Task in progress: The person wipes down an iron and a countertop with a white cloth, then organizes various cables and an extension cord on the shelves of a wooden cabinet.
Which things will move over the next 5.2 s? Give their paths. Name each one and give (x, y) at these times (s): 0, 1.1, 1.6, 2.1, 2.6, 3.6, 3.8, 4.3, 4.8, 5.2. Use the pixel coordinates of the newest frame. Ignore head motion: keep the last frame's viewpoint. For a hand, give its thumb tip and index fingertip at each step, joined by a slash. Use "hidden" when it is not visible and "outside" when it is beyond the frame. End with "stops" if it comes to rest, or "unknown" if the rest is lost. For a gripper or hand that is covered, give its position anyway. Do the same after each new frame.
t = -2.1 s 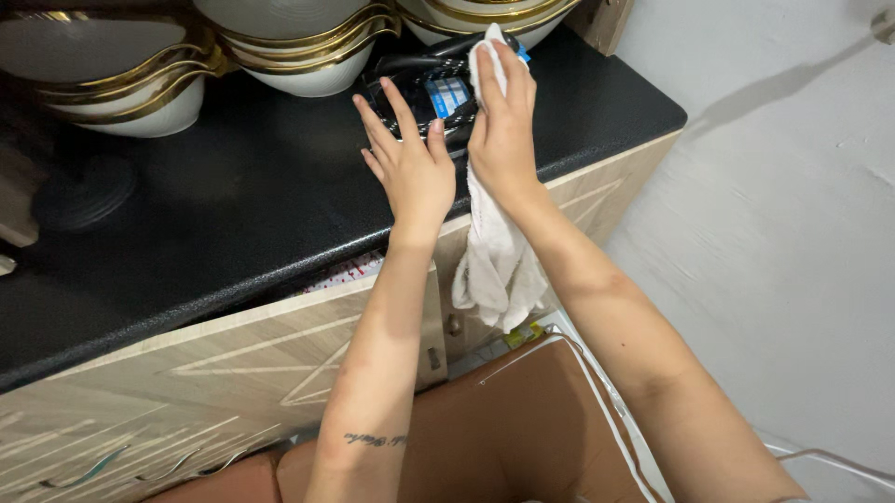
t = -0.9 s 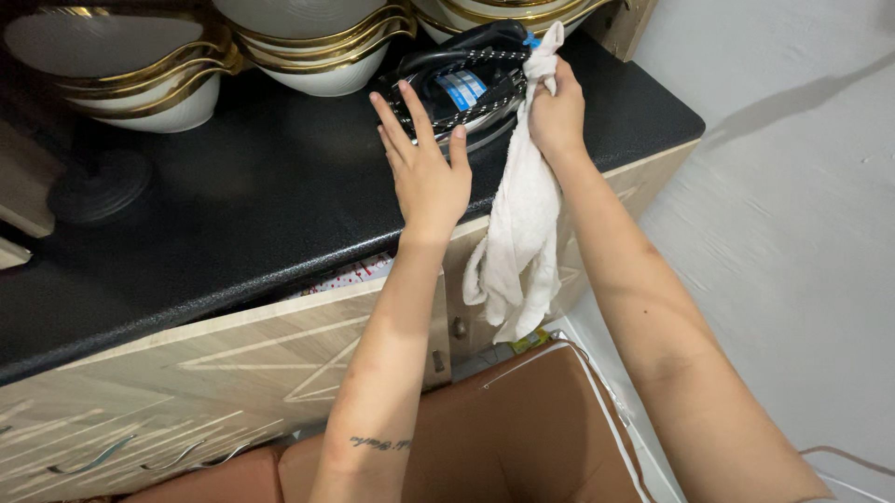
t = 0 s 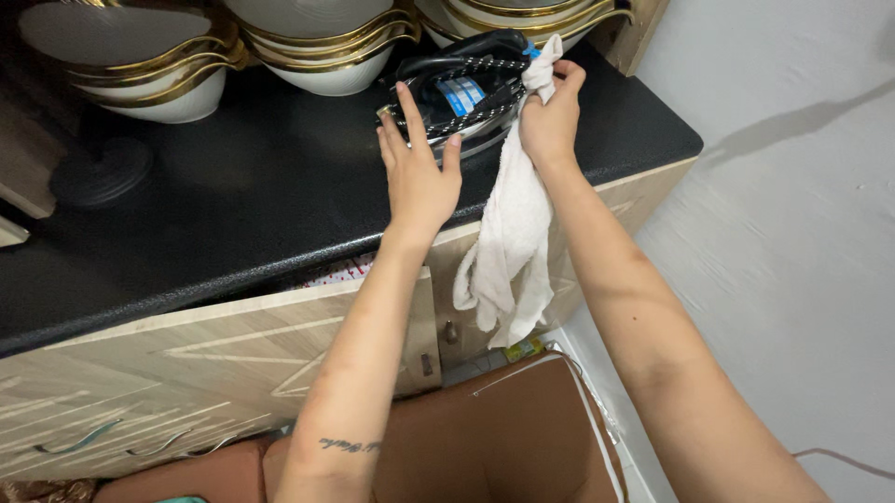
black clothes iron with wrapped cord: (464, 92) (458, 97) (438, 100) (439, 101) (433, 102) (439, 88) (440, 83) (441, 83) (446, 78) (446, 73)
white cloth: (513, 217) (517, 215) (518, 214) (516, 221) (507, 226) (464, 251) (464, 245) (464, 244) (469, 235) (482, 232)
left hand: (457, 138)/(399, 86) (421, 167)/(384, 85) (392, 167)/(358, 79) (392, 169)/(354, 84) (395, 164)/(333, 89) (402, 165)/(333, 100) (410, 165)/(340, 100) (408, 137)/(347, 99) (412, 103)/(367, 62) (411, 104)/(376, 61)
right hand: (538, 95)/(555, 62) (517, 100)/(537, 44) (518, 102)/(533, 68) (515, 114)/(522, 101) (499, 116)/(517, 77) (434, 134)/(417, 131) (428, 130)/(434, 123) (426, 106)/(444, 91) (446, 113)/(430, 99) (455, 107)/(425, 87)

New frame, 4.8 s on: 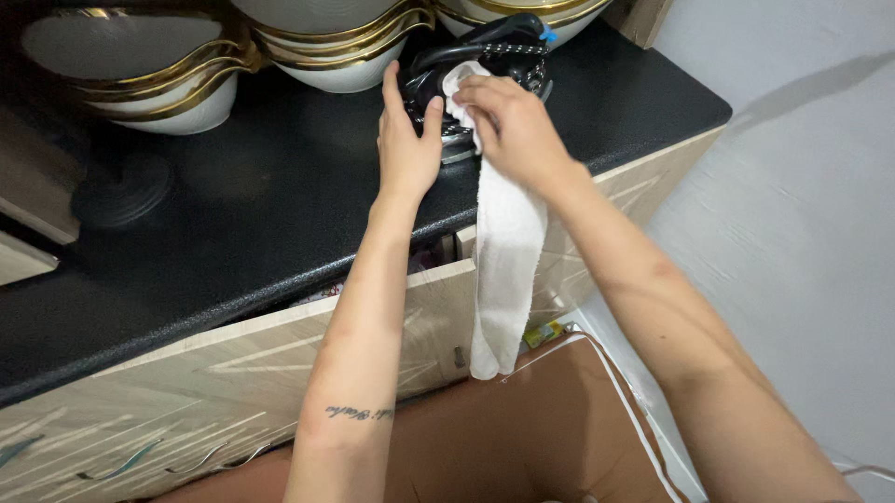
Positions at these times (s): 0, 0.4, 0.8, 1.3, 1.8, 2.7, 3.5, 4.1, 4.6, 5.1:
black clothes iron with wrapped cord: (473, 73) (474, 67) (468, 65) (470, 66) (471, 67) (467, 61) (476, 74) (469, 71) (474, 73) (476, 94)
left hand: (438, 102)/(390, 62) (439, 103)/(400, 61) (441, 103)/(401, 61) (444, 104)/(407, 64) (444, 107)/(413, 68) (444, 100)/(407, 66) (443, 102)/(406, 64) (444, 104)/(406, 64) (441, 105)/(403, 65) (422, 101)/(392, 73)
right hand: (478, 110)/(462, 97) (485, 102)/(454, 84) (457, 99)/(464, 70) (480, 109)/(452, 81) (469, 98)/(450, 74) (459, 84)/(477, 68) (477, 127)/(461, 109) (474, 97)/(504, 57) (475, 124)/(467, 96) (555, 75)/(564, 54)

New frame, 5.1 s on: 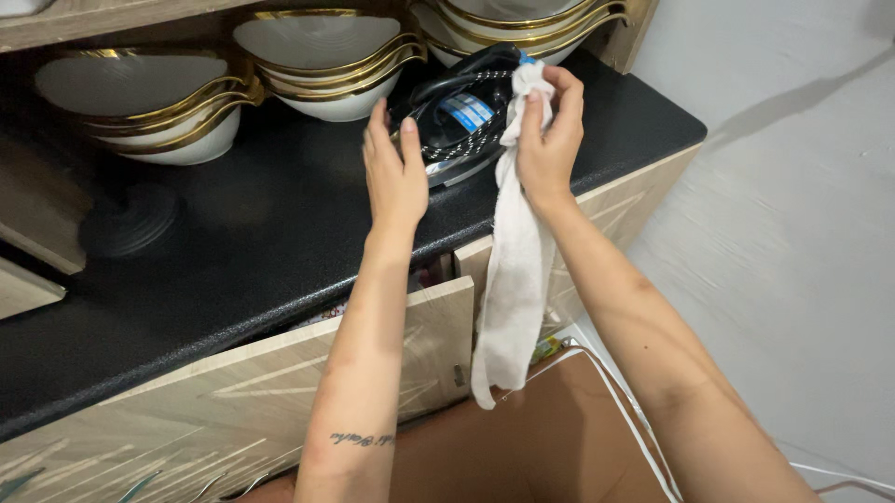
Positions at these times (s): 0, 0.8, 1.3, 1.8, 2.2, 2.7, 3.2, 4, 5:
white cloth: (515, 246) (519, 250) (519, 247) (523, 264) (520, 278) (500, 287) (485, 283) (472, 269) (487, 270)
left hand: (411, 123)/(381, 97) (460, 160)/(374, 108) (459, 158)/(378, 116) (385, 113)/(377, 107) (375, 115)/(377, 108) (355, 121)/(369, 113) (323, 127)/(355, 117) (391, 120)/(396, 128) (419, 168)/(414, 158)
right hand: (535, 94)/(542, 75) (525, 110)/(527, 92) (516, 120)/(523, 106) (492, 143)/(511, 136) (466, 186)/(463, 160) (422, 210)/(402, 173) (383, 188)/(385, 155) (414, 152)/(414, 121) (431, 156)/(422, 147)

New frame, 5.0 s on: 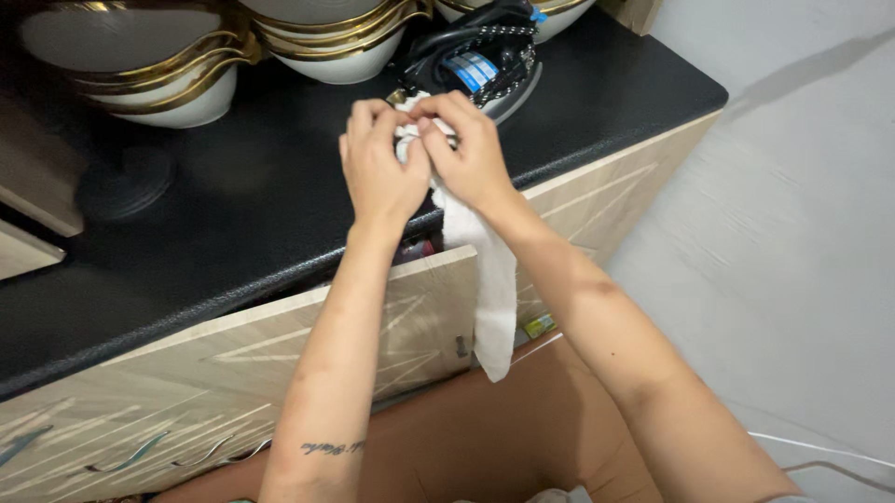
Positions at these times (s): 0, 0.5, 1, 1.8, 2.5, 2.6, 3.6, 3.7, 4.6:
black clothes iron with wrapped cord: (470, 67) (470, 67) (477, 76) (477, 74) (473, 75) (472, 74) (476, 78) (477, 78) (567, 81)
white cloth: (484, 246) (498, 274) (543, 250) (648, 196) (630, 196) (627, 197) (616, 228) (624, 226) (646, 220)
left hand: (416, 138)/(411, 127) (417, 115)/(379, 77) (422, 114)/(392, 92) (448, 141)/(400, 87) (441, 146)/(392, 94) (442, 145)/(392, 93) (442, 136)/(395, 103) (443, 138)/(397, 104) (530, 138)/(484, 98)
right hand: (429, 125)/(420, 116) (428, 198)/(414, 185) (515, 166)/(490, 146) (637, 60)/(636, 52) (582, 82)/(569, 57) (585, 88)/(565, 65) (633, 107)/(604, 113) (648, 102)/(615, 107) (683, 97)/(650, 97)

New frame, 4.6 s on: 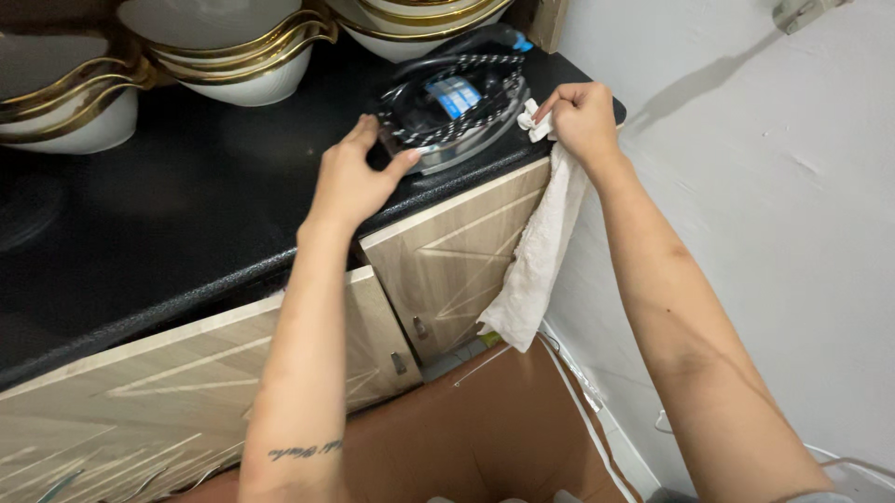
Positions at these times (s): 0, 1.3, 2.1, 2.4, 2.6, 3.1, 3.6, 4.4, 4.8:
black clothes iron with wrapped cord: (452, 99) (510, 58) (509, 67) stops
white cloth: (547, 228) (551, 224) (536, 233) (516, 238) (497, 246) (445, 257) (445, 239) (444, 243) (426, 256)
left hand: (415, 155)/(371, 118) (487, 114)/(431, 71) (313, 147)/(263, 120) (314, 146)/(259, 120) (314, 147)/(257, 118) (317, 152)/(256, 117) (319, 150)/(255, 115) (312, 149)/(256, 115) (296, 142)/(239, 113)
right hand: (564, 110)/(537, 111) (574, 107)/(547, 111) (553, 115)/(527, 118) (514, 130)/(488, 135) (480, 143)/(448, 140) (375, 148)/(391, 113) (349, 110)/(364, 81) (333, 106)/(335, 77) (293, 154)/(282, 124)

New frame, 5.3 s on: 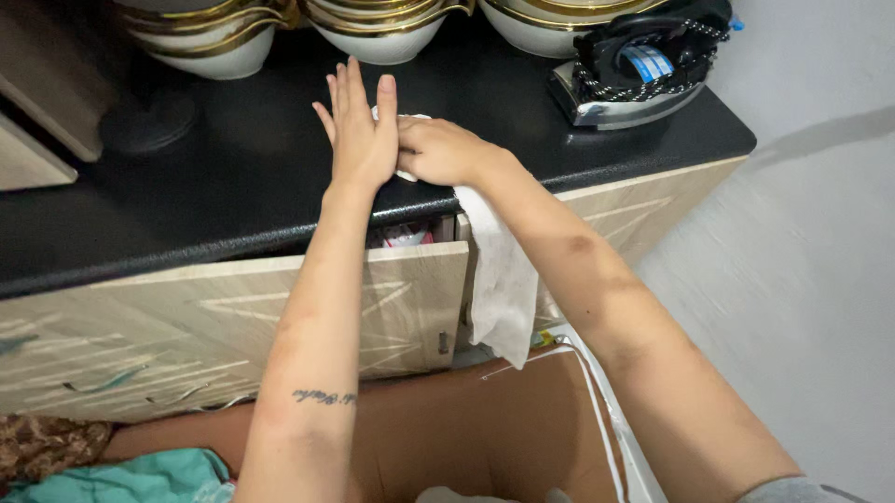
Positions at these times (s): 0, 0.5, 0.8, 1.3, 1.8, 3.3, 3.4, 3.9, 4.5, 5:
white cloth: (498, 257) (506, 244) (501, 236) (496, 231) (468, 228) (410, 228) (408, 227) (472, 227) (527, 214) (450, 212)
left hand: (388, 82)/(349, 58) (344, 101)/(306, 78) (266, 125)/(220, 97) (209, 143)/(149, 103) (207, 144)/(141, 101) (199, 138)/(127, 98) (199, 138)/(129, 98) (200, 140)/(142, 96) (206, 142)/(154, 102) (211, 137)/(140, 101)
right hand: (394, 158)/(376, 138) (465, 113)/(459, 77) (480, 92)/(488, 87) (448, 96)/(467, 76) (366, 102)/(376, 72) (260, 182)/(242, 174) (258, 186)/(261, 171) (368, 133)/(375, 123) (444, 98)/(451, 85) (310, 126)/(316, 118)

